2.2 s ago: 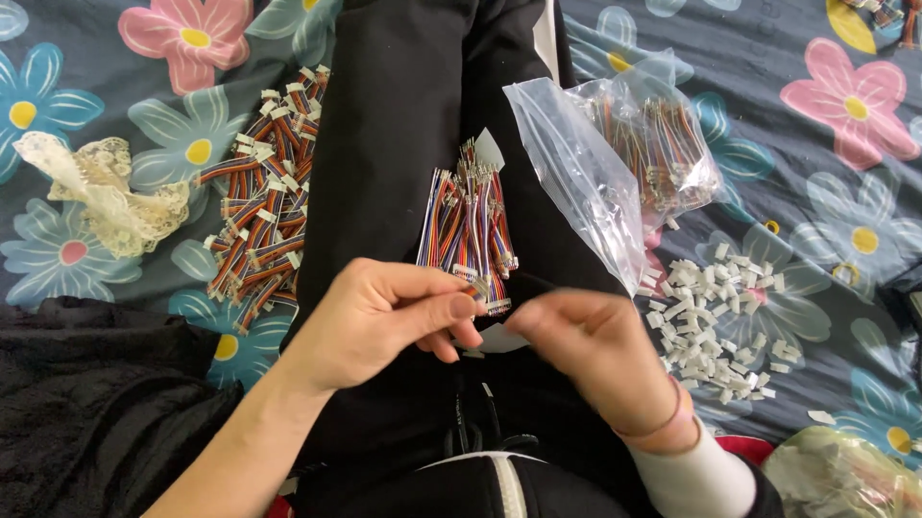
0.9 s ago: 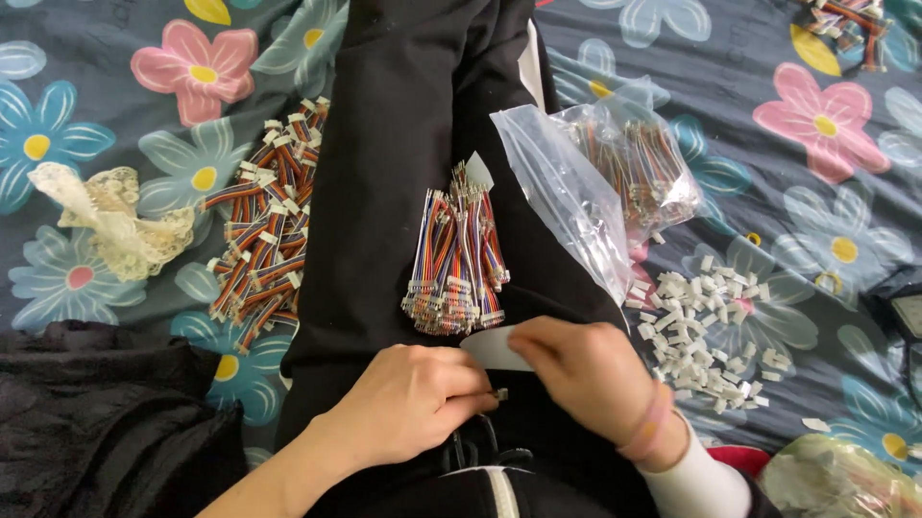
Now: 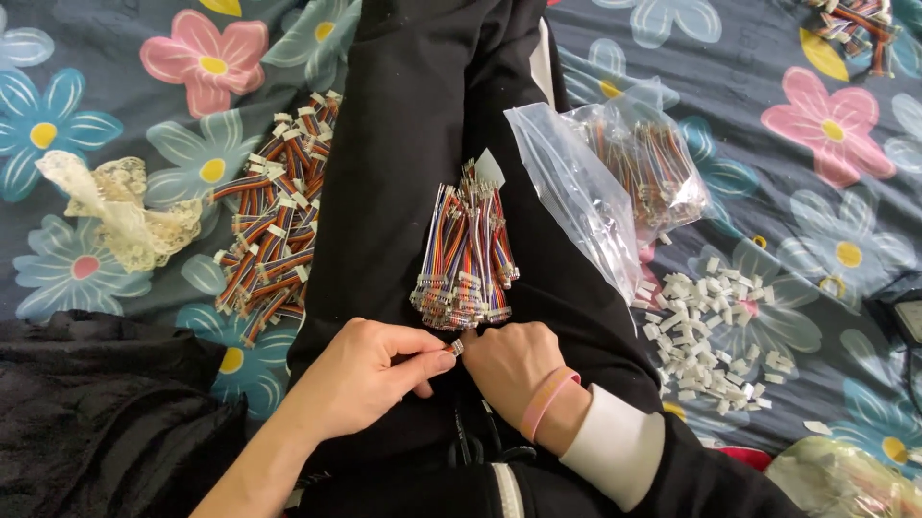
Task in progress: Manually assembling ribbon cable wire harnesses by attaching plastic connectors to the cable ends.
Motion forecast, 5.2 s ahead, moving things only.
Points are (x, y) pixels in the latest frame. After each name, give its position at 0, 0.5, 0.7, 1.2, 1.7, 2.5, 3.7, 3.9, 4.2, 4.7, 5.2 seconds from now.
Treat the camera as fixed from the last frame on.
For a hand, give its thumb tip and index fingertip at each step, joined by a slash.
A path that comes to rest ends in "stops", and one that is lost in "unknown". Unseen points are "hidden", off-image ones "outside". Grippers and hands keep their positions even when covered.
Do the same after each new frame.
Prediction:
multicolored ribbon cable: (449, 348) (444, 358) (475, 363) (502, 358) (488, 363) (494, 351) (488, 336) (487, 338) (487, 335) (485, 336) (488, 326)
small white plastic connector: hidden (475, 350) (490, 354) (504, 348) (505, 358) (510, 349) (500, 334) (502, 331) (499, 330) (496, 333) (505, 323)
handful of white connectors: hidden (533, 339) (537, 380) (542, 351) (548, 350) (559, 345) (548, 347) (550, 346) (544, 345) (539, 348) (548, 337)
left hand: (451, 360)/(450, 379) (447, 373)/(458, 384) (483, 380)/(494, 387) (501, 375)/(508, 384) (490, 375)/(486, 395) (495, 362)/(484, 384) (486, 341)/(463, 376) (489, 349)/(478, 383) (486, 342)/(456, 384) (476, 336)/(441, 360) (488, 344)/(467, 338)
right hand: (491, 354)/(483, 353) (480, 348)/(483, 348) (496, 350)/(479, 352) (510, 357)/(497, 355) (515, 365)/(498, 361) (514, 357)/(504, 355) (498, 343)/(492, 337) (500, 341)/(496, 334) (497, 341)/(491, 334) (491, 344)/(493, 338) (504, 330)/(499, 327)

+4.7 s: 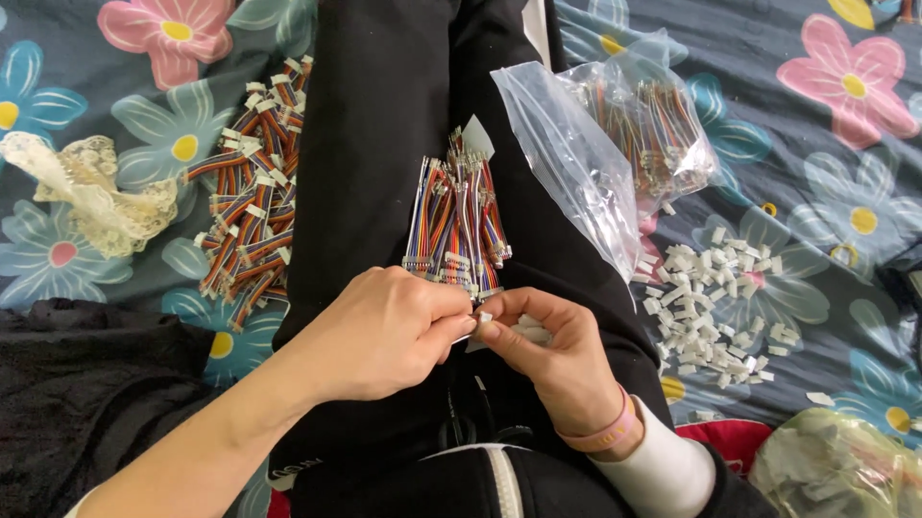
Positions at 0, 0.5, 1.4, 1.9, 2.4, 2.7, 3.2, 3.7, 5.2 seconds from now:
multicolored ribbon cable: (470, 322) (472, 311) (334, 214) (253, 158) stops
multicolored ribbon cable: hidden hidden hidden (471, 259) (464, 262) (447, 286) (456, 333) (445, 331) (472, 343)
small white plastic connector: (484, 317) (494, 305) (367, 204) (289, 142) stops
small white plastic connector: hidden hidden hidden hidden hidden hidden hidden (500, 296) (490, 337)
handful of white connectors: (532, 329) (541, 318) (538, 328) hidden hidden hidden hidden (538, 349) (536, 328)
left hand: (465, 319)/(427, 345) (474, 329)/(452, 323) (342, 222)/(334, 222) (467, 285)/(444, 316) (483, 320)/(503, 299) (450, 262)/(483, 262) (493, 318)/(507, 325) (472, 329)/(485, 337) (468, 355)/(465, 376)
right hand: (481, 327)/(483, 320) (495, 312)/(490, 308) (523, 267)/(499, 304) (462, 307)/(467, 337) (476, 328)/(479, 362) (458, 343)/(462, 380) (509, 279)/(485, 293) (508, 307)/(482, 292) (498, 342)/(483, 331)

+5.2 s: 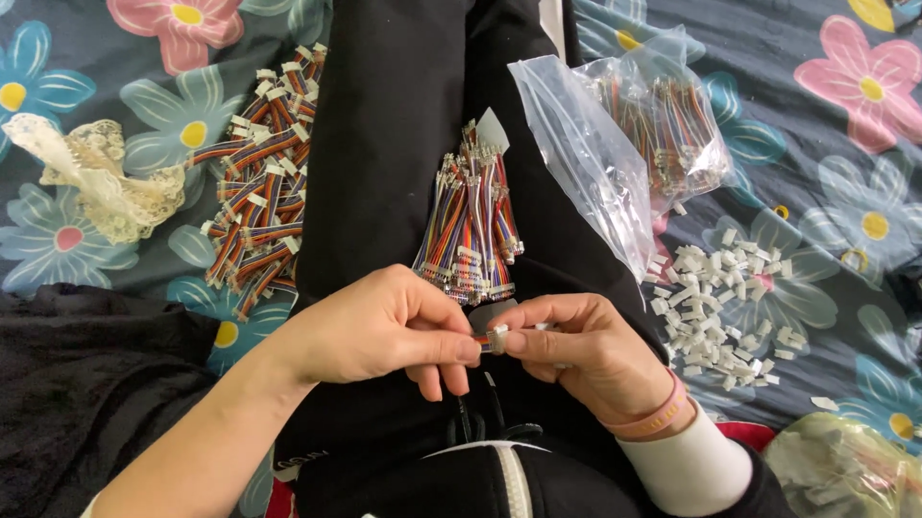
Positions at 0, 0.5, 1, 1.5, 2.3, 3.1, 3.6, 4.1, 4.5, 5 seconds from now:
multicolored ribbon cable: (483, 341) (481, 333) (455, 330) (477, 325) (481, 321) (489, 298) (488, 301) (276, 198) stops
small white plastic connector: (500, 335) (498, 327) (503, 315) (505, 314) (500, 311) (512, 294) (505, 300) (240, 189) stops
handful of white connectors: (546, 328) (554, 332) (551, 322) (554, 319) (547, 321) (551, 310) (543, 310) (562, 336) (556, 339) (549, 342)
left hand: (479, 354)/(475, 375) (486, 342)/(472, 365) (484, 301)/(473, 343) (475, 327)/(469, 353) (479, 322)/(447, 353) (487, 307)/(473, 308) (482, 308)/(474, 312) (482, 208)/(443, 227) (494, 211)/(465, 248) (525, 311)/(533, 292)
right hand: (508, 341)/(493, 329) (497, 333)/(492, 321) (504, 321)/(497, 313) (508, 317)/(500, 313) (498, 316)/(494, 312) (513, 298)/(505, 294) (505, 305)/(499, 300) (543, 272)/(518, 279) (504, 306)/(496, 329) (513, 316)/(493, 342)

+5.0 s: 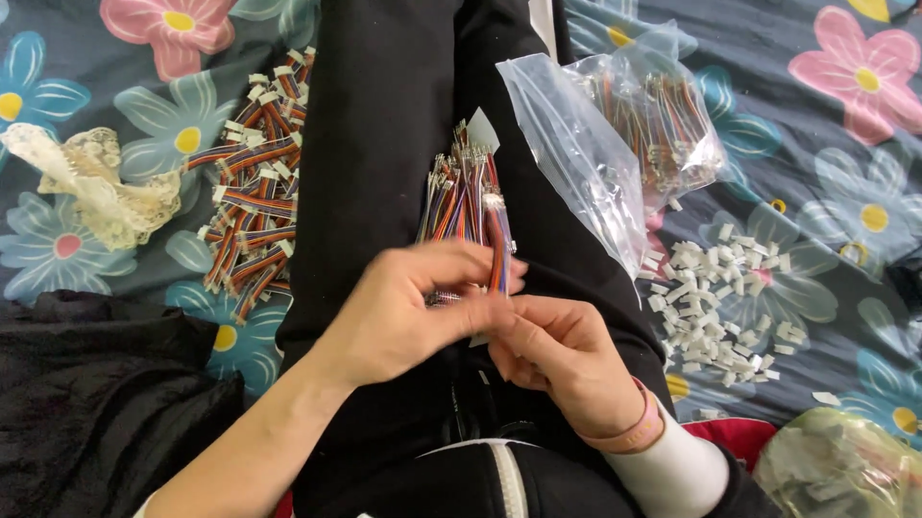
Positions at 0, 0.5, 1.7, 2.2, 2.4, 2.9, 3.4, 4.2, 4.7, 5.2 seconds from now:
multicolored ribbon cable: (498, 259) (466, 284) (462, 280) (495, 327) (492, 337) (452, 344) (469, 341) (431, 347) (475, 344) (469, 341)
small white plastic connector: hidden hidden (523, 294) (509, 309) (499, 323) (499, 324) (499, 323) (494, 329) (493, 339) (488, 337)
handful of white connectors: (537, 342) (529, 346) (544, 316) (539, 311) (539, 322) (540, 321) (539, 320) (539, 328) stops
left hand: (509, 311)/(518, 292) (465, 246)/(505, 247) (482, 312)/(493, 327) (503, 340)/(506, 359) (497, 354)/(498, 371) (481, 349)/(477, 370) (482, 350)/(476, 370) (472, 343)/(470, 367) (474, 354)/(467, 373) (469, 354)/(460, 373)
right hand: (500, 315)/(481, 342) (478, 332)/(472, 366) (526, 305)/(511, 281) (516, 312)/(493, 278) (510, 327)/(489, 320) (511, 332)/(495, 320) (509, 329)/(501, 320) (497, 335)/(482, 328) (498, 343)/(487, 338) (490, 342)/(483, 335)

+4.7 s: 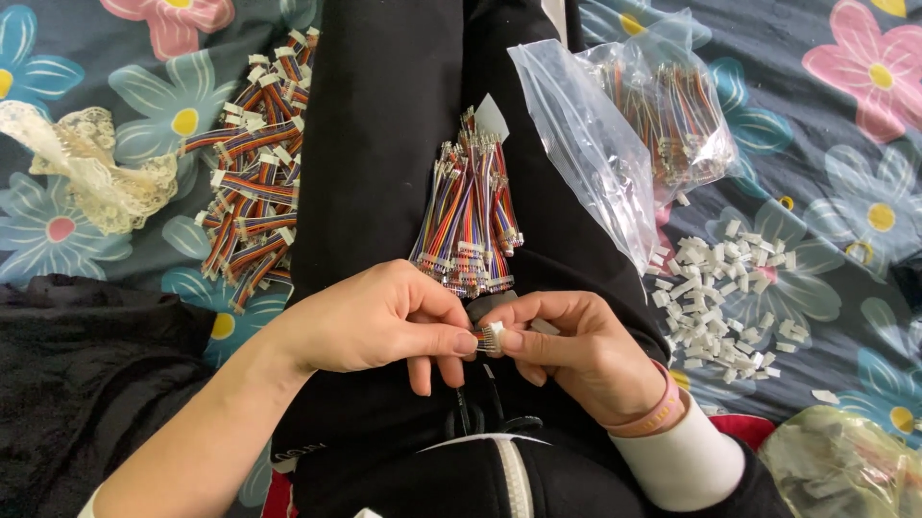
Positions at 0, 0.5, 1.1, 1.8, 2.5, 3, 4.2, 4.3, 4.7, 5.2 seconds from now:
multicolored ribbon cable: (477, 340) (470, 336) (473, 322) (474, 322) (476, 318) (475, 325) (255, 199) stops
multicolored ribbon cable: hidden hidden hidden hidden hidden hidden hidden hidden (396, 204) (482, 250)
gray paper slip: (490, 305) (490, 305) hidden hidden hidden hidden (511, 298) (506, 300) (507, 295) (483, 326)
small white plastic connector: (496, 334) (489, 332) (492, 316) (499, 315) (495, 312) (488, 322) (251, 162) stops
left hand: (476, 350)/(468, 369) (471, 350)/(461, 368) (478, 331)/(464, 359) (481, 305)/(446, 342) (477, 323)/(447, 366) (469, 321)/(436, 357) (443, 253)/(404, 245) (455, 259)/(411, 264) (352, 235)/(338, 262) (475, 292)/(469, 302)
right hand: (500, 339)/(489, 333) (492, 337)/(485, 330) (488, 323)/(481, 313) (502, 318)/(485, 310) (492, 319)/(486, 312) (485, 327)/(478, 317) (483, 320)/(476, 314) (483, 323)/(489, 321) (478, 325)/(492, 332) (535, 299)/(491, 321)

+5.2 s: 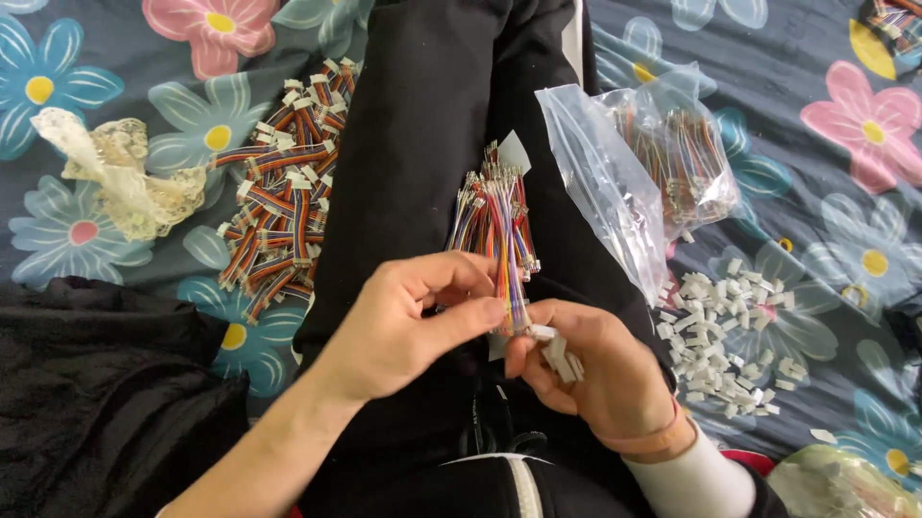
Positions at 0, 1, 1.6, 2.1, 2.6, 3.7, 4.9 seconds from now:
multicolored ribbon cable: (506, 270) (498, 359) (482, 328) (507, 345) (493, 357) (498, 339) (488, 333)
small white plastic connector: (543, 332) hidden (540, 305) (529, 333) (519, 344) (512, 330) (503, 329)
handful of white connectors: (563, 360) hidden (573, 349) (557, 367) hidden (565, 340) (554, 347)
left hand: (502, 309)/(495, 318) (538, 345)/(550, 363) (506, 321)/(512, 340) (511, 354)/(519, 368) (501, 368)/(494, 387) (502, 352)/(480, 376) (482, 328)/(431, 342)
right hand: (553, 319)/(507, 339) (537, 301)/(534, 336) (549, 315)/(504, 277) (535, 324)/(503, 328) (527, 351)/(511, 344) (513, 338)/(506, 328) (501, 337)/(500, 329)

